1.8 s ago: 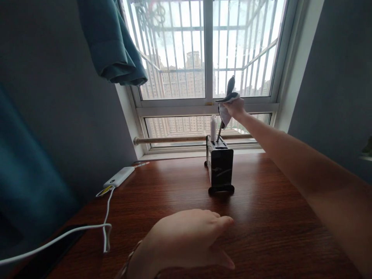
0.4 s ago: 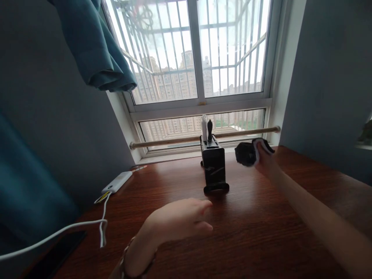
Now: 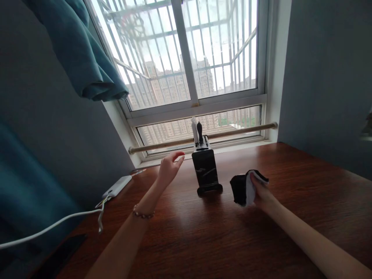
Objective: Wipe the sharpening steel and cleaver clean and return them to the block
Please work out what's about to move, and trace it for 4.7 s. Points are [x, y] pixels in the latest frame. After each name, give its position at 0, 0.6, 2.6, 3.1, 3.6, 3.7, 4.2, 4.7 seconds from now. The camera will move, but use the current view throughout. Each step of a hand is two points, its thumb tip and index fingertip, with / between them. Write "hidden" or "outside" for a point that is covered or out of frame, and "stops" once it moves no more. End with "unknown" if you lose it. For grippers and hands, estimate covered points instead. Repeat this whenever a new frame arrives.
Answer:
cleaver with white-wrapped handle: [195, 132] [195, 129] [247, 184] [237, 191] [237, 182] [238, 182] [236, 191] [235, 191]
white and black cloth: [241, 170] [244, 195] [277, 174] [263, 175] [242, 197] [237, 203] [259, 177] [253, 183]
left hand: [185, 156]/[185, 154] [202, 135]/[200, 133] [233, 203]/[233, 204] [231, 209]/[231, 222] [233, 211]/[227, 219] [234, 213]/[228, 219] [237, 216]/[231, 220] [236, 217]/[231, 223]

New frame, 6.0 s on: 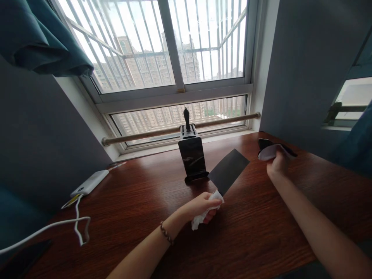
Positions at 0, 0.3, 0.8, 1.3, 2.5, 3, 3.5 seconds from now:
cleaver with white-wrapped handle: [225, 177] [228, 162] [230, 163] [222, 180] [221, 176] stops
white and black cloth: [273, 150] [221, 180] [224, 177] [235, 164] [247, 165] [244, 166] [240, 171]
right hand: [271, 149]/[269, 148] [225, 189]/[216, 181] [226, 185]/[216, 174] [234, 171]/[227, 160] [246, 158]/[247, 159] [241, 162]/[244, 161] [236, 165]/[238, 164]

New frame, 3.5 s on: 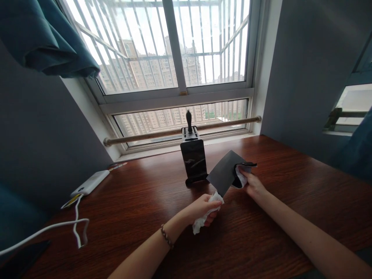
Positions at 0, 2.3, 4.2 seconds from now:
white and black cloth: [241, 174] [243, 171] [272, 152]
left hand: [224, 202]/[218, 209] [217, 198]/[214, 202] [213, 198]/[208, 200]
right hand: [238, 168]/[239, 167] [244, 164]/[238, 165] [271, 152]/[260, 156]

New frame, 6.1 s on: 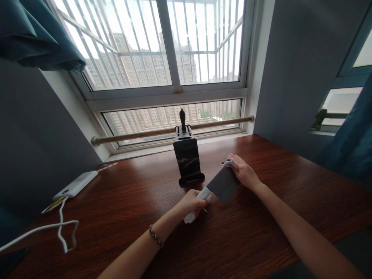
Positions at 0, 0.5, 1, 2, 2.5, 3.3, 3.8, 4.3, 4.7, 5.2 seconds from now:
cleaver with white-wrapped handle: [220, 186] [222, 187] [220, 181] [216, 173] [213, 173] [225, 169] [217, 170] [221, 168] [223, 167] [218, 185]
white and black cloth: [230, 163] [239, 161] [246, 164] [221, 197] [226, 182] [212, 184] [221, 178] [215, 185] [213, 184] [225, 169]
right hand: [231, 166]/[227, 157] [237, 161]/[237, 162] [243, 161]/[243, 163] [216, 191]/[215, 190] [226, 175]/[225, 176] [216, 194]/[205, 189] [223, 180]/[229, 188] [218, 191]/[209, 191] [215, 190]/[206, 184] [224, 173]/[217, 165]

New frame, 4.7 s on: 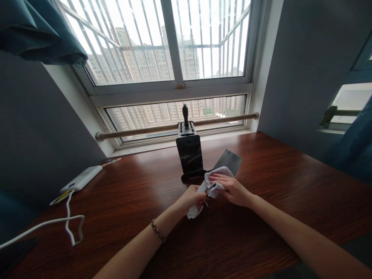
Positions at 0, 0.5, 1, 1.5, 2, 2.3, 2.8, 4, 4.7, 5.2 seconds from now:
cleaver with white-wrapped handle: [226, 164] [220, 182] [223, 179] [221, 177] [217, 174] [214, 166] [215, 166] [221, 160] [221, 182] [222, 180]
white and black cloth: [216, 181] [228, 166] [239, 158] [244, 158] [232, 168] [223, 178] [225, 184] [218, 172] [230, 160] [238, 156]
right hand: [218, 187]/[208, 181] [227, 170]/[220, 162] [242, 158]/[240, 161] [243, 157]/[243, 158] [230, 167]/[233, 166] [221, 179]/[222, 174] [222, 187]/[222, 179] [222, 179]/[214, 173] [232, 166]/[226, 159] [242, 159]/[239, 156]

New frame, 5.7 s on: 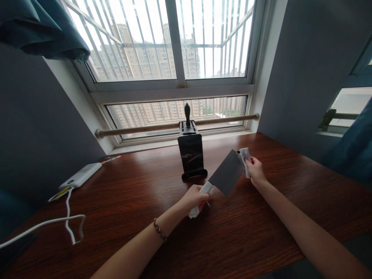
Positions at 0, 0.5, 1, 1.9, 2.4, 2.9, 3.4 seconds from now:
cleaver with white-wrapped handle: [223, 177] [220, 174] [215, 169] [218, 165] [218, 157] [225, 165] [231, 162]
white and black cloth: [245, 160] [241, 165] [225, 178] [224, 187] [225, 175] [226, 179] [227, 182]
left hand: [209, 199]/[209, 198] [208, 197]/[208, 196] [208, 193]/[207, 193] [212, 189]/[209, 192] [194, 174]/[191, 174] [197, 179]/[198, 178] [214, 196]/[219, 186]
right hand: [244, 157]/[245, 158] [239, 162]/[242, 162] [224, 175]/[225, 171] [224, 184]/[221, 175] [229, 170]/[224, 165] unknown

